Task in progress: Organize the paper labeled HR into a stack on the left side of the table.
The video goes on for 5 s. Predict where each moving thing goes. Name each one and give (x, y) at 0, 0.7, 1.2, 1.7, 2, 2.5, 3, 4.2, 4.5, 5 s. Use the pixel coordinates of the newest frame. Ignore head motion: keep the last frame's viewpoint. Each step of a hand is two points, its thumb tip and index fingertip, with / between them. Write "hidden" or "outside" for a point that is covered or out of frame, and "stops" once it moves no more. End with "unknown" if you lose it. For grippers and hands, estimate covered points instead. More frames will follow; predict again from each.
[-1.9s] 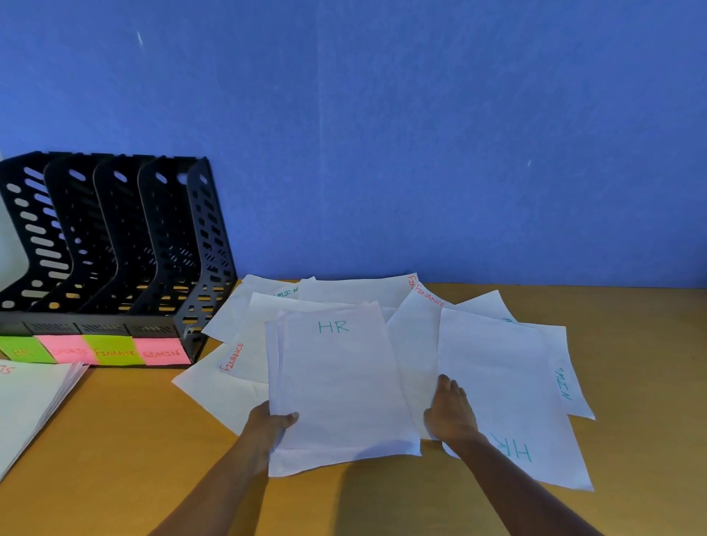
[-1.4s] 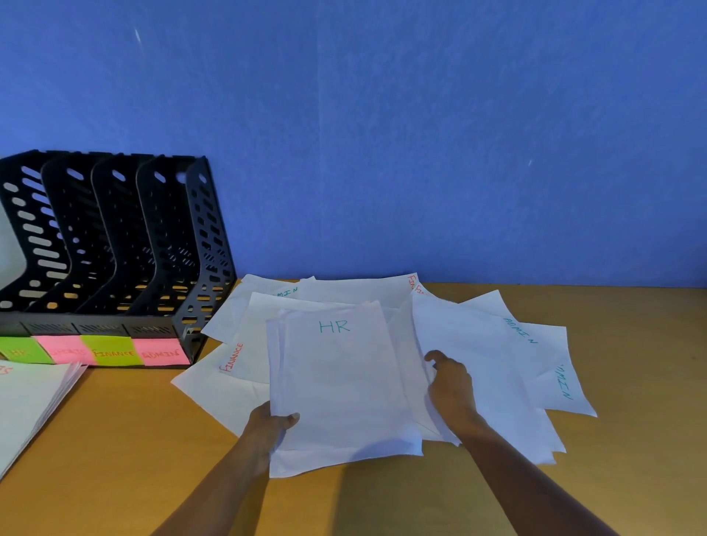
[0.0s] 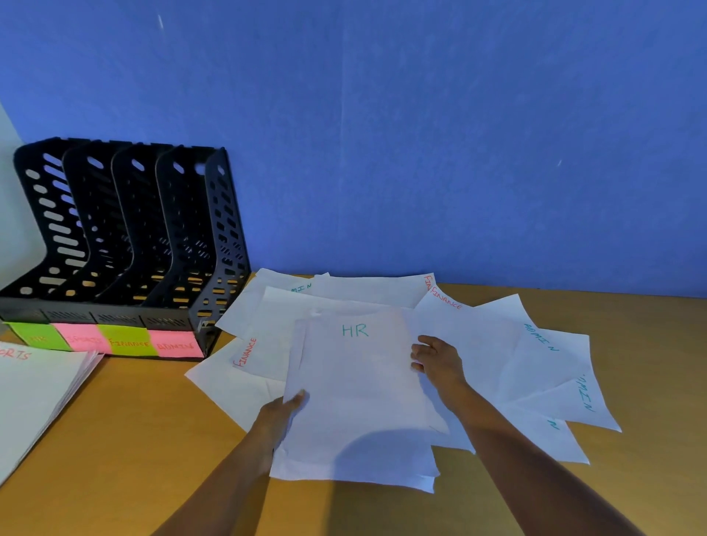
stack of HR papers: (353, 400) (369, 357) (368, 303) (372, 330) (335, 300) (347, 291) (374, 351) (366, 364) (362, 349) (326, 319)
left hand: (304, 389)/(307, 396) (334, 393)/(329, 373) (327, 328)/(320, 312) (339, 327)/(320, 321) (293, 306)/(290, 301) (291, 311)/(285, 294) (286, 358)/(289, 338) (290, 351)/(291, 340) (293, 322)/(298, 321) (245, 323)/(213, 310)
right hand: (420, 357)/(416, 343) (407, 344)/(411, 337) (409, 311)/(417, 303) (403, 332)/(417, 318) (407, 341)/(441, 318) (416, 345)/(417, 323) (445, 361)/(444, 338) (444, 328)/(450, 306) (437, 311)/(433, 291) (400, 305)/(390, 304)

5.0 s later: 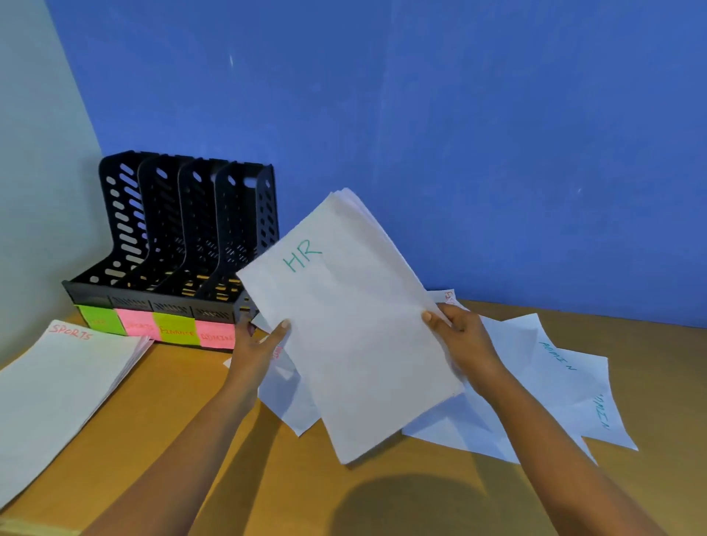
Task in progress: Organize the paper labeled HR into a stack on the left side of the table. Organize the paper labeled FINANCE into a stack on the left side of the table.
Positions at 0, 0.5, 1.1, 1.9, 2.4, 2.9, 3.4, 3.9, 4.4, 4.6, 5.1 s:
stack of HR papers: (351, 323) (231, 387) (152, 455) (157, 445) (135, 424) stops
stack of FINANCE papers: (313, 339) (313, 339) (313, 339) (313, 339) (313, 339) (313, 339) (313, 339) (359, 327) (354, 325) (354, 328) (344, 357)
left hand: (285, 317)/(255, 305) (160, 387)/(167, 372) (68, 423)/(84, 402) (133, 406)/(115, 374) (248, 410)/(236, 375) (305, 417)/(302, 382) (327, 412)/(326, 383) (333, 395)/(334, 386) (341, 351)/(340, 357) (335, 359)/(330, 347) (292, 371)/(286, 359)
right hand: (424, 308)/(414, 308) (287, 388)/(282, 388) (170, 493)/(181, 493) (181, 472)/(192, 463) (298, 428)/(292, 412) (391, 415)/(396, 385) (402, 411)/(411, 388) (410, 379)/(397, 365) (368, 376)/(360, 371) (360, 387)/(354, 381) (422, 384)/(430, 408)

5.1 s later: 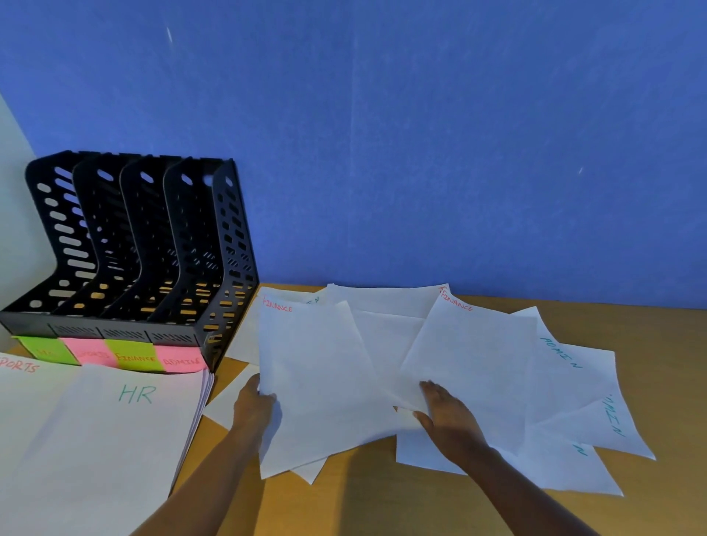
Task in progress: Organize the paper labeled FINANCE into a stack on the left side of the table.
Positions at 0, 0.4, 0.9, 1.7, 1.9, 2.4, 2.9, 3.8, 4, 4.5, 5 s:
stack of FINANCE papers: (326, 381) (330, 381) (333, 381) (346, 376) (343, 376) (345, 379) (343, 379) (362, 369) (365, 376) (361, 395) (326, 381)
FINANCE sheet: (466, 367) (466, 367) (466, 364) (353, 376) hidden hidden hidden hidden hidden hidden hidden
FINANCE sheet: (387, 337) (387, 337) (387, 337) (387, 337) (387, 337) (387, 337) (433, 369) (439, 397) (428, 398) hidden hidden
left hand: (271, 392)/(265, 378) (274, 392)/(269, 380) (280, 391)/(276, 381) (310, 390)/(303, 380) (306, 397)/(295, 379) (301, 397)/(293, 378) (300, 396)/(292, 376) (293, 360)/(299, 355) (300, 366)/(310, 360) (312, 385)/(316, 365) (283, 380)/(281, 369)
right hand: (417, 399)/(428, 422) (421, 406)/(423, 377) (438, 399)/(428, 377) (350, 427)/(336, 416) (368, 421)/(361, 400) (465, 403)/(506, 390) (469, 395)/(505, 381) (469, 335)/(463, 330) (467, 329)/(458, 323) (462, 323)/(449, 321) (476, 398)/(519, 395)

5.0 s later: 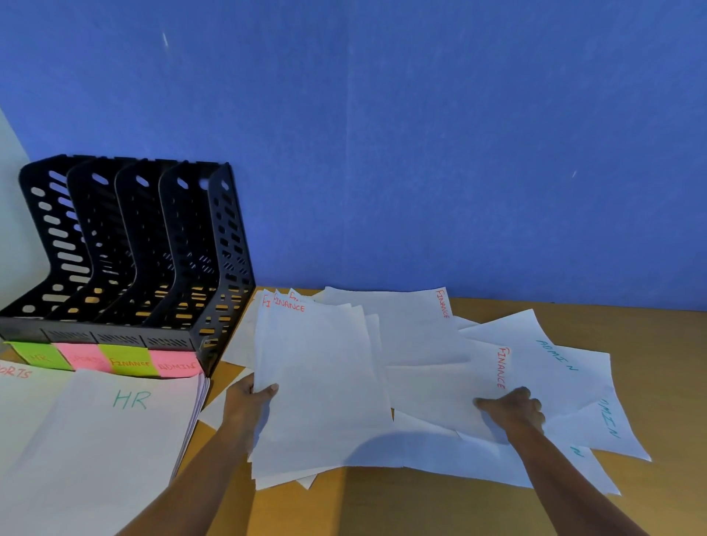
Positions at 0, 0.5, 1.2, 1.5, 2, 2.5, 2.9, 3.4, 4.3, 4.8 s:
stack of FINANCE papers: (323, 385) (323, 381) (320, 370) (325, 365) (332, 360) (360, 371) (356, 392) (347, 393) (355, 358) (368, 333)
FINANCE sheet: (453, 389) (446, 382) (430, 372) (425, 369) (450, 371) (462, 393) (463, 395) (441, 371) hidden hidden
FINANCE sheet: (411, 326) (411, 326) (414, 327) (414, 327) (431, 322) (450, 345) hidden hidden hidden hidden
left hand: (279, 384)/(277, 373) (282, 378)/(278, 368) (279, 370)/(279, 360) (284, 366)/(285, 357) (292, 357)/(289, 348) (311, 350)/(309, 344) (313, 365)/(304, 348) (313, 376)/(311, 364) (316, 345)/(311, 326) (326, 302)/(318, 290)
right hand: (473, 401)/(515, 398) (491, 389)/(487, 390) (469, 348)/(467, 356) (447, 351)/(454, 355) (473, 351)/(471, 347) (461, 342)/(456, 339) (437, 340)/(427, 337) (444, 300)/(424, 322) (386, 325)/(394, 307) (406, 301)/(417, 292)

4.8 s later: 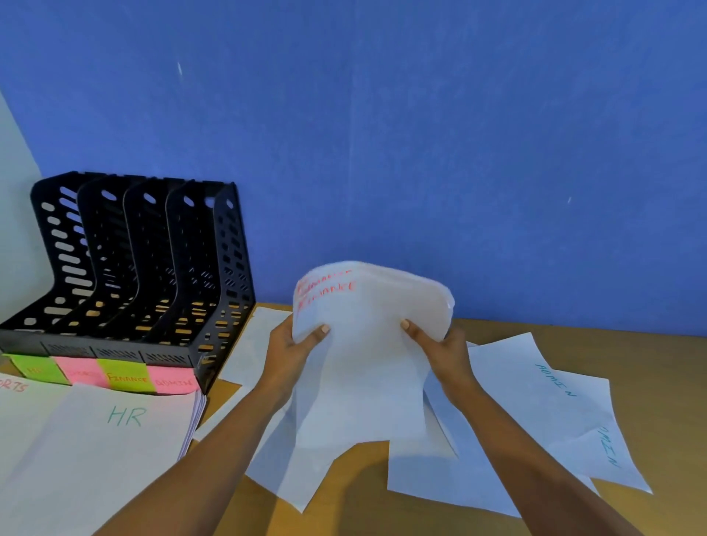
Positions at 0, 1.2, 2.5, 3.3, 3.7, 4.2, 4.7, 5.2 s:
stack of FINANCE papers: (367, 354) (362, 314) (377, 373) (373, 368) (372, 369) (369, 368) (375, 332) (337, 350)
left hand: (326, 322)/(318, 310) (272, 311)/(266, 295) (319, 389)/(306, 356) (317, 386)/(303, 364) (302, 379)/(297, 359) (293, 379)/(297, 373) (291, 349)/(293, 345) (290, 375)/(285, 352)
right hand: (404, 322)/(416, 314) (429, 348)/(428, 332) (445, 394)/(436, 367) (419, 375)/(427, 361) (423, 368)/(431, 361) (427, 365)/(427, 360) (424, 354)/(424, 351) (391, 376)/(393, 365)

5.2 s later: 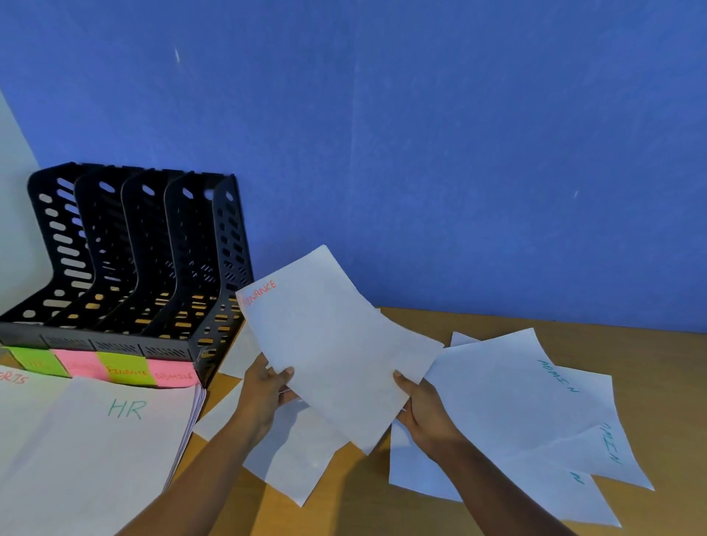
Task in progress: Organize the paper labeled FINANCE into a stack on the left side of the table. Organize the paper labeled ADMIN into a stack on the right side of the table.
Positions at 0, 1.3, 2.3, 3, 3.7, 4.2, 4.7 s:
stack of FINANCE papers: (337, 345) (230, 512) (229, 459) stops
bunch of ADMIN papers: (296, 425) (296, 425) (296, 425) (316, 318) (348, 295) (429, 366) (451, 374)
left hand: (290, 370)/(285, 346) (164, 464)/(161, 426) (292, 402)/(276, 408) (292, 412)/(275, 410) (296, 411)/(278, 377) (313, 400)/(300, 373) (380, 413)/(356, 378)
right hand: (392, 371)/(394, 360) (282, 531)/(297, 525) (361, 362)/(379, 341) (351, 360)/(372, 347) (404, 319)/(413, 312) (476, 387)/(495, 385) (477, 419)/(496, 416)

